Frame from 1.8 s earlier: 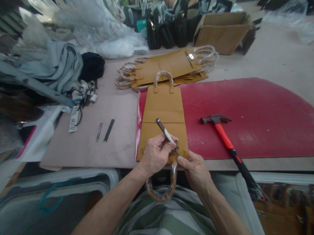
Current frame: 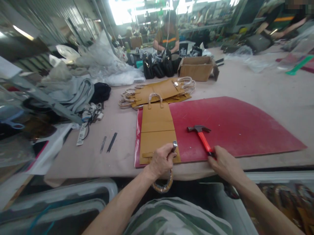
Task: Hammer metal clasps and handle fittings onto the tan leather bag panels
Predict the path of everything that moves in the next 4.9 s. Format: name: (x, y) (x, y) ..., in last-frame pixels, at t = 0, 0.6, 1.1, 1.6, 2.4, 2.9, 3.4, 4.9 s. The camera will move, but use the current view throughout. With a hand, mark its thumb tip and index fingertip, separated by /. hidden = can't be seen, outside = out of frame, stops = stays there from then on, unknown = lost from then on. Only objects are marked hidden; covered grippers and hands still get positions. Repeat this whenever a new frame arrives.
claw hammer with red and black handle: (210, 152) (232, 150) (238, 149) (210, 142) stops
two-pronged steel punch: (174, 148) (175, 148) (176, 148) (175, 149) (124, 139) (123, 143) stops
left hand: (174, 153)/(177, 151) (174, 154)/(176, 154) (173, 153)/(175, 155) (174, 153)/(176, 153) (132, 147)/(134, 144) (150, 159)/(149, 159) (142, 161)/(148, 159) (112, 143)/(111, 144)
right hand: (210, 155)/(213, 154) (217, 146)/(225, 155) (218, 152)/(230, 161) (194, 145)/(195, 138) (179, 158)/(173, 150) (172, 156)/(169, 157) (172, 159)/(168, 162) (178, 151)/(170, 145)

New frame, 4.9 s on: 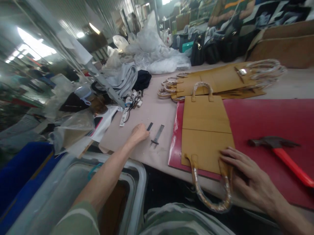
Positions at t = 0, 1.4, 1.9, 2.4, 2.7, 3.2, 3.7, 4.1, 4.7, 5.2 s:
claw hammer with red and black handle: (307, 180) (307, 180) (307, 180) (307, 180) (307, 180) (307, 180) (307, 180) (307, 180) (303, 190) outside
flat black metal punch: (148, 130) (194, 154) (197, 159) (198, 160) (197, 159) (198, 161) (205, 158) (205, 158) (204, 157) (208, 158)
left hand: (147, 133)/(146, 134) (199, 159)/(199, 153) (199, 163)/(202, 155) (200, 164)/(204, 157) (201, 163)/(205, 157) (201, 162)/(205, 158) (205, 161)/(211, 157) (204, 161)/(210, 158) (204, 161)/(210, 158) (206, 162)/(212, 158)
right hand: (232, 171)/(220, 158) (236, 173)/(224, 159) (237, 172)/(225, 160) (238, 172)/(224, 158) (237, 171)/(225, 159) (238, 172)/(225, 160) (237, 173)/(223, 160) (280, 172)/(278, 163) (287, 175)/(295, 193) outside

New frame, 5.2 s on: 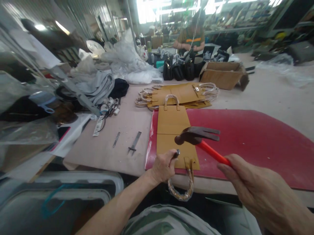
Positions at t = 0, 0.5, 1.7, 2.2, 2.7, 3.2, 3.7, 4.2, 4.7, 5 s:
claw hammer with red and black handle: (228, 163) hidden (201, 158) stops
flat black metal punch: (175, 155) (176, 154) (171, 157) (171, 156) (172, 156) (174, 154) (168, 146) (168, 151) (172, 152) (173, 153)
left hand: (174, 159)/(178, 155) (174, 159)/(178, 155) (173, 159)/(176, 156) (176, 157)/(178, 155) (177, 158)/(178, 156) (178, 156)/(180, 154) (174, 149)/(172, 148) (174, 154)/(174, 152) (176, 155)/(178, 153) (176, 156)/(179, 154)

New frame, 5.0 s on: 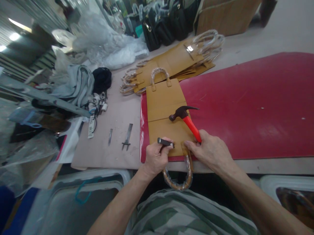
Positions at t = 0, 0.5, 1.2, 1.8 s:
claw hammer with red and black handle: (200, 140) (201, 140) (239, 164) hidden
flat black metal punch: (165, 142) (169, 143) (173, 142) (174, 141)
right hand: (188, 141)/(197, 141) (189, 139)/(197, 142) (226, 170)/(248, 187) unknown

